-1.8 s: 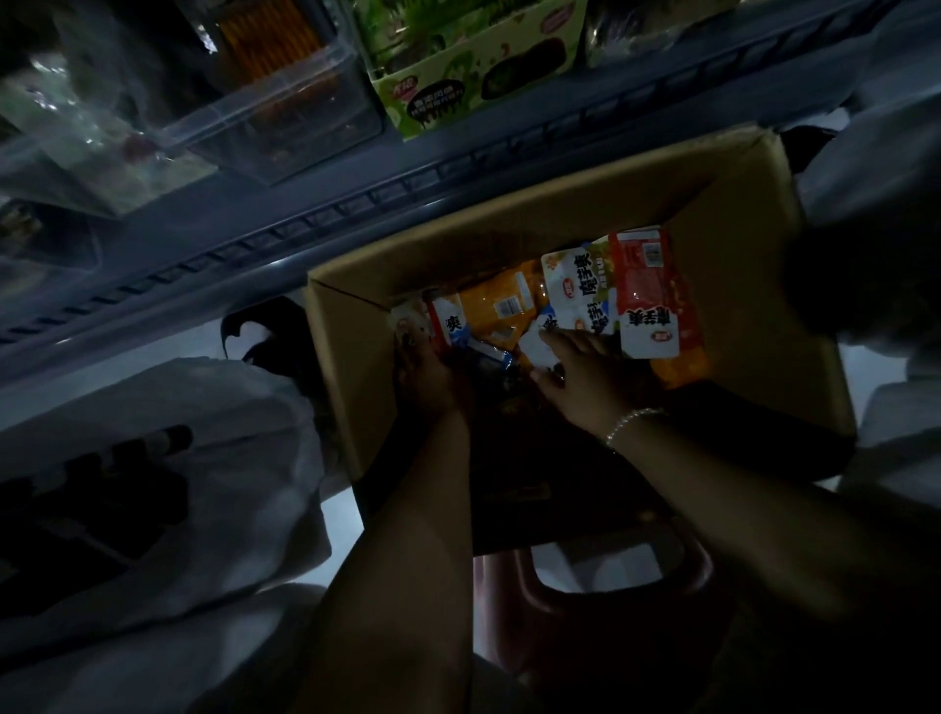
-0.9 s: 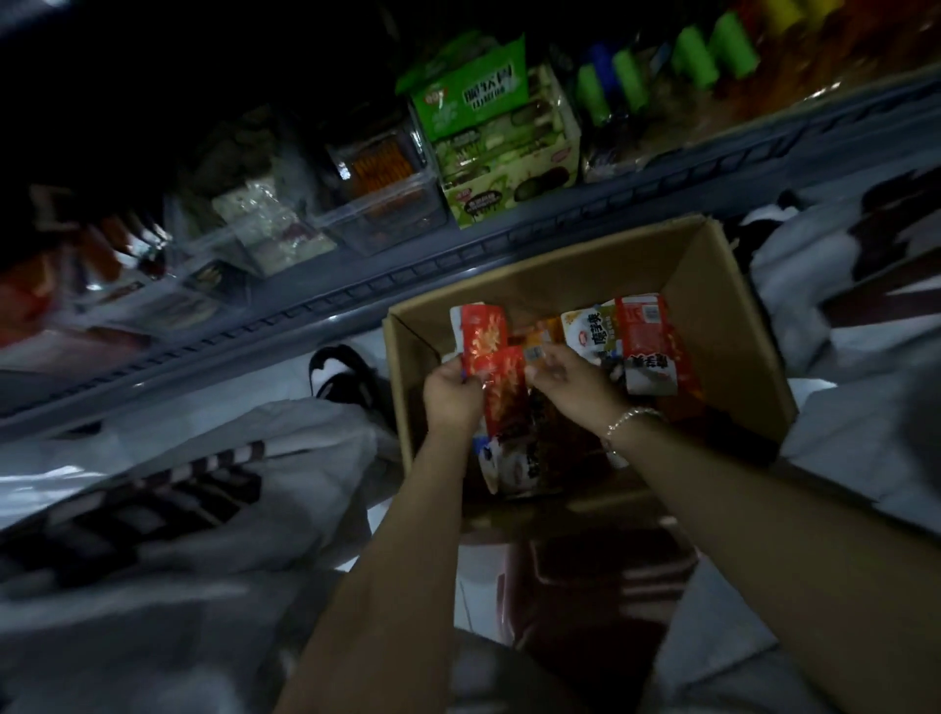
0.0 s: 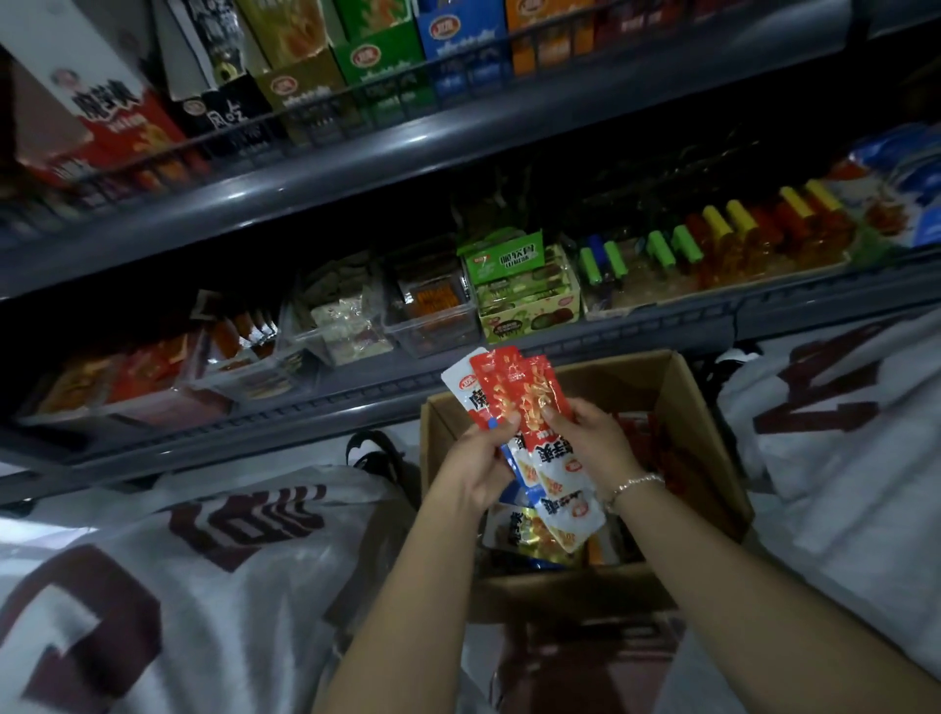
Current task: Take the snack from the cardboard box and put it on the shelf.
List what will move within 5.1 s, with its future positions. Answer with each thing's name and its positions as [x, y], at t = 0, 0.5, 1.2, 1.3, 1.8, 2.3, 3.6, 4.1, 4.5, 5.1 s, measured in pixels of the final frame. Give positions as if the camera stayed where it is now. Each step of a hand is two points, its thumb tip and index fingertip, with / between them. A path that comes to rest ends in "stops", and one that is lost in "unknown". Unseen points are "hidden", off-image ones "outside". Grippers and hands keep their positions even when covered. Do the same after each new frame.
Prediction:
bunch of red snack packets: [526, 420] [545, 403] [591, 389] [595, 384] [560, 399] [558, 398] [581, 406] [575, 383] [548, 371] [529, 402]
blue snack packet: [515, 468] [532, 486] [512, 468] [499, 465] [500, 445] [498, 444] [531, 427] [514, 440] [521, 458] [465, 442]
left hand: [525, 420]/[530, 410] [524, 422]/[515, 411] [485, 425]/[486, 425] [481, 422]/[480, 425] [481, 403]/[500, 414] [519, 429]/[515, 419] [577, 481]/[557, 423] [553, 465]/[544, 431] [513, 404]/[529, 410] [488, 398]/[488, 397]
right hand: [538, 407]/[538, 409] [556, 393]/[563, 399] [601, 372]/[613, 372] [606, 367]/[618, 368] [567, 381]/[579, 379] [565, 379]/[576, 378] [595, 363]/[612, 366] [586, 347]/[590, 357] [558, 358]/[570, 351] [552, 393]/[554, 371]

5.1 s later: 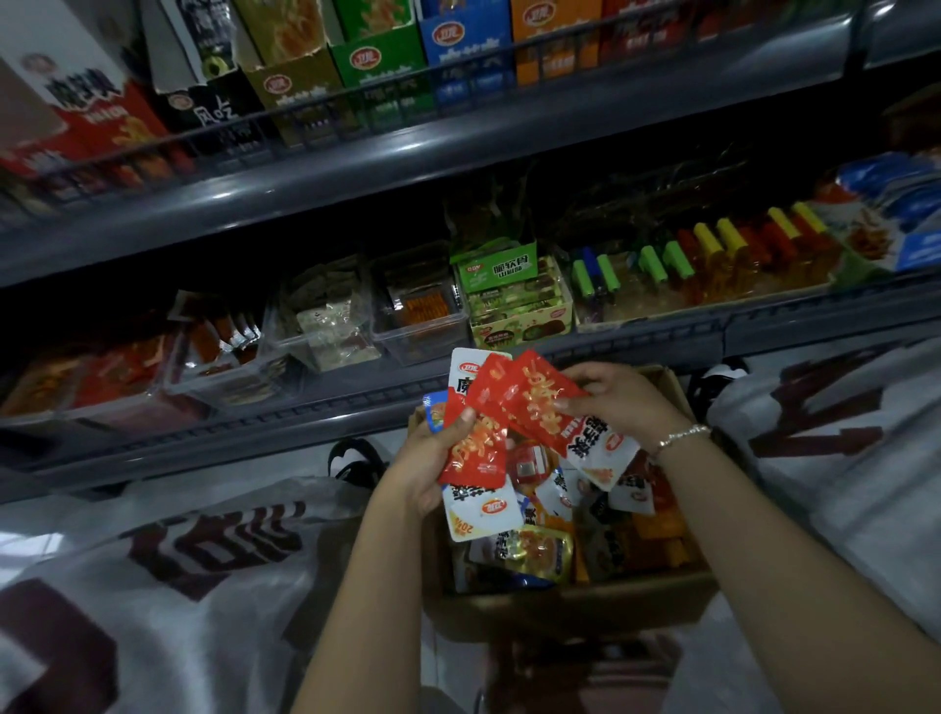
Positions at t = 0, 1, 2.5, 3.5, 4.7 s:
bunch of red snack packets: [522, 417] [519, 422] outside outside outside
blue snack packet: [456, 456] [484, 471] [589, 105] [567, 51] [586, 57]
left hand: [481, 413]/[480, 410] [524, 439]/[518, 422] [610, 22]/[620, 21] outside outside
right hand: [546, 408]/[548, 385] [539, 411]/[547, 370] outside outside outside

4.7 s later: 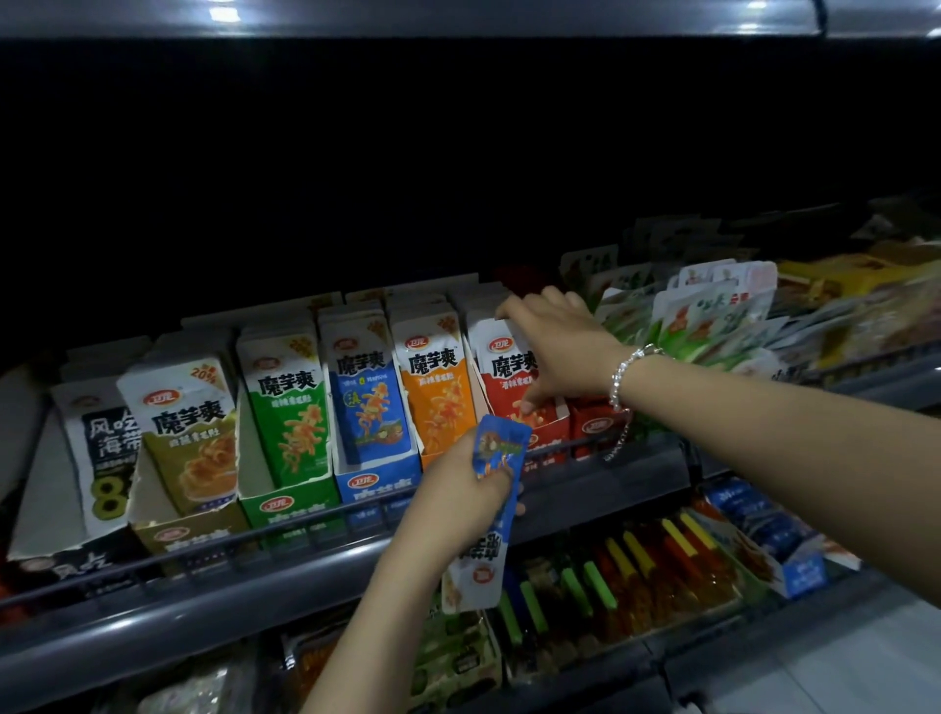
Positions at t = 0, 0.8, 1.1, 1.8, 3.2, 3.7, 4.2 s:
blue snack packet: [490, 511] [497, 508] [471, 482] [354, 385] [368, 396] [353, 398] [364, 422]
left hand: [512, 455]/[522, 442] [511, 454]/[521, 441] [471, 424]/[472, 423] [324, 421]/[322, 419] [376, 501]/[358, 433] [368, 524]/[365, 461] outside
right hand: [516, 410]/[497, 312] [519, 382]/[500, 290] [499, 362]/[494, 338] [385, 336]/[388, 329] [350, 377]/[354, 325] [355, 399]/[373, 343] outside

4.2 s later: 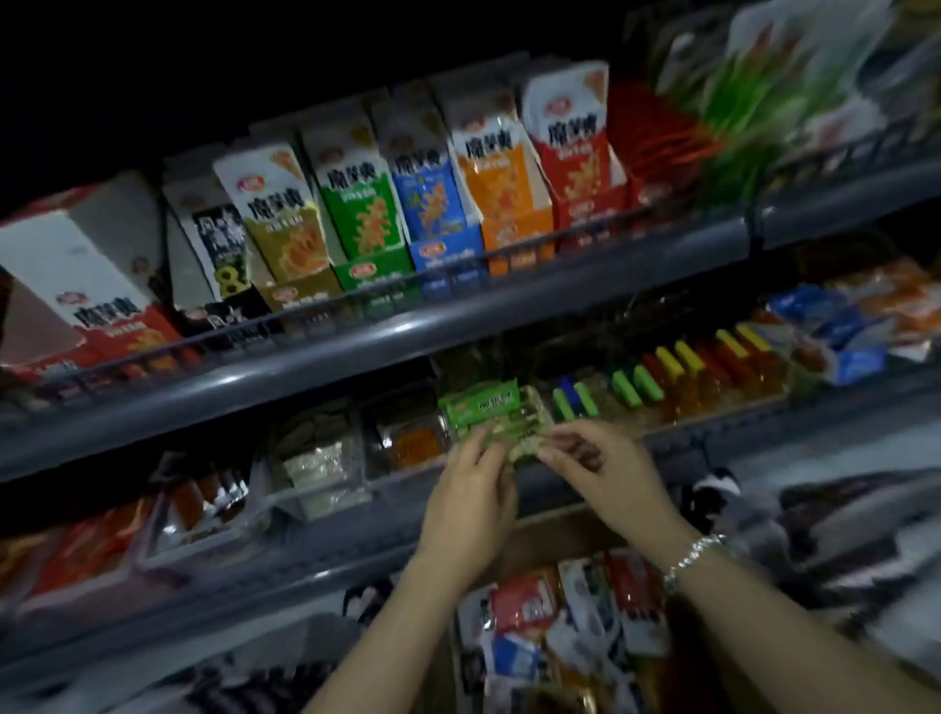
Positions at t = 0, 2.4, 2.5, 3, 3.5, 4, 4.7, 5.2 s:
red snack packet: hidden [501, 587] [504, 581] [494, 573] [499, 547] [464, 466] [534, 367] [481, 391]
gold snack packet: hidden [544, 603] [544, 597] [515, 594] [527, 608] [497, 522] [467, 452] [465, 432]
blue snack packet: hidden hidden hidden hidden [578, 692] [558, 610] [512, 546] [527, 510]
white snack packet with black label: hidden hidden hidden hidden [480, 600] [442, 523] [403, 426] [399, 417]
left hand: [507, 473]/[512, 437] [527, 620]/[520, 631] [545, 616]/[532, 622] [519, 612]/[505, 601] [520, 608]/[513, 593] [491, 515]/[483, 499] [466, 435]/[465, 419] [452, 403]/[457, 394]
right hand: [538, 454]/[539, 439] [556, 641]/[563, 621] [560, 640]/[563, 623] [530, 629]/[537, 603] [541, 551]/[542, 557] [551, 468]/[531, 478] [571, 360]/[567, 348] [510, 439]/[489, 413]

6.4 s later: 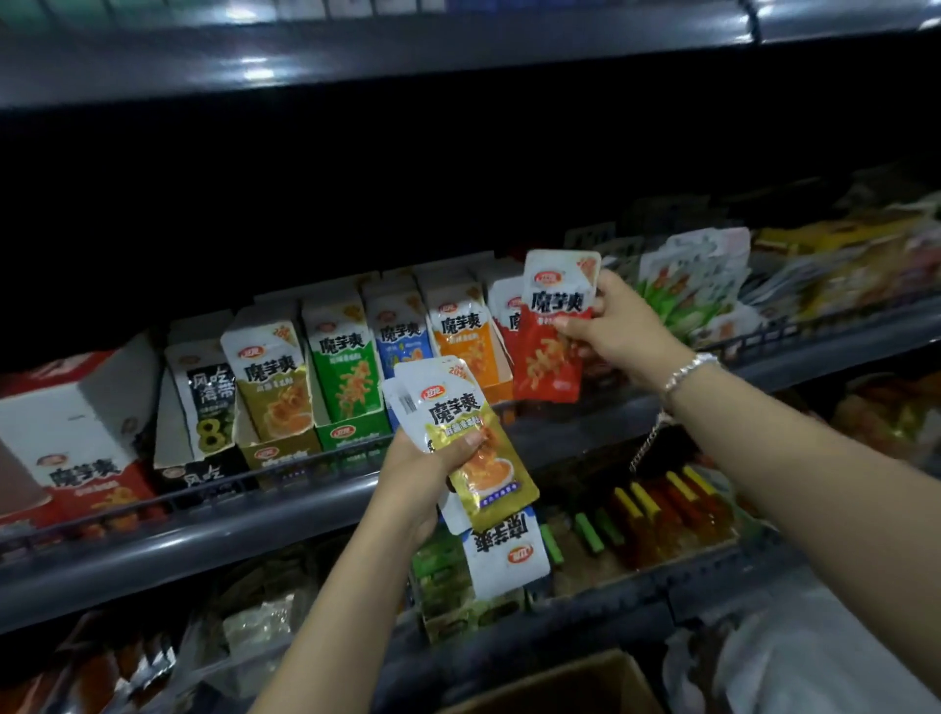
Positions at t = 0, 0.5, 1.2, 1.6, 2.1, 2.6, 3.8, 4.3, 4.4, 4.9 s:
red snack packet: [554, 325] [531, 327] [525, 327] stops
gold snack packet: [468, 442] [471, 409] [458, 414] [443, 426] [360, 386] [288, 328] [265, 377] stops
blue snack packet: [500, 537] [501, 495] [491, 500] [448, 525] [379, 510] [299, 539] [319, 516] [416, 460] [425, 452] [439, 446]
blue snack packet: hidden hidden hidden hidden hidden hidden [216, 394] [334, 388] [339, 386] [370, 397]
white snack packet with black label: [419, 434] [426, 407] [412, 416] [387, 427] [303, 442] [227, 473] [247, 468] [324, 464] [328, 466] [349, 469]
left hand: [481, 436]/[469, 409] [477, 401]/[466, 377] [467, 406]/[457, 379] [442, 424]/[430, 387] [326, 416]/[320, 395] [249, 443]/[231, 429] [260, 434]/[258, 416] [344, 438]/[353, 418] [347, 440]/[364, 417] [370, 451]/[383, 424]
right hand: [549, 320]/[562, 287] [533, 329]/[544, 294] [511, 323]/[509, 292] [421, 403]/[422, 340] [337, 353]/[347, 332] [283, 292]/[299, 298] [290, 497]/[312, 486] [424, 448]/[427, 457] [438, 435]/[442, 447] [450, 433]/[453, 394]

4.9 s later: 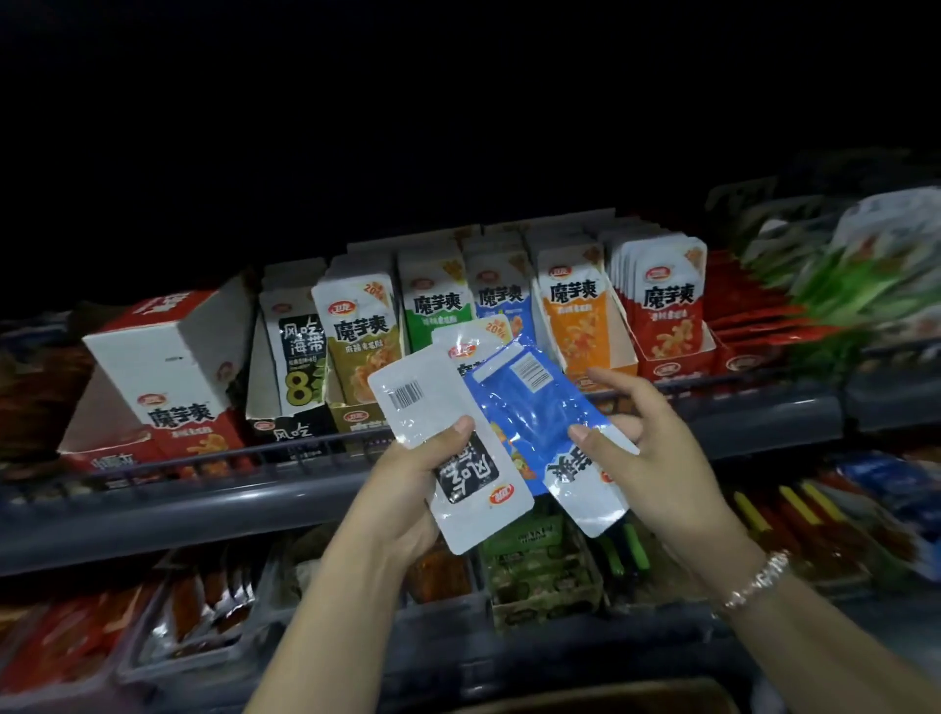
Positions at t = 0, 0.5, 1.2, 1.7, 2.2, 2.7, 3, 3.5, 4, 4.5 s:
blue snack packet: [556, 434] [524, 439] [572, 389] [624, 496] [597, 489] [567, 471] [494, 426] [417, 477] [400, 477] [346, 455]
blue snack packet: [478, 368] [450, 371] [491, 410] [561, 440] [551, 432] [515, 391] [424, 377] [380, 448] [351, 453] [322, 459]
white snack packet with black label: [450, 448] [432, 456] [444, 460] [509, 492] [520, 499] [518, 498] [457, 471] [457, 447] [445, 437] [344, 340]
left hand: [477, 430]/[489, 400] [469, 429]/[457, 404] [483, 441]/[475, 421] [543, 493]/[546, 460] [559, 500]/[548, 464] [562, 493]/[554, 464] [491, 438]/[487, 428] [457, 441]/[443, 417] [419, 434]/[431, 413] [350, 432]/[351, 419]
right hand: [570, 421]/[579, 375] [561, 528]/[530, 401] [643, 357]/[600, 390] [628, 364]/[622, 427] [589, 399]/[564, 407] [567, 407]/[552, 407] [493, 497]/[512, 452] [515, 453]/[506, 432] [494, 493]/[475, 422] [388, 304]/[397, 322]

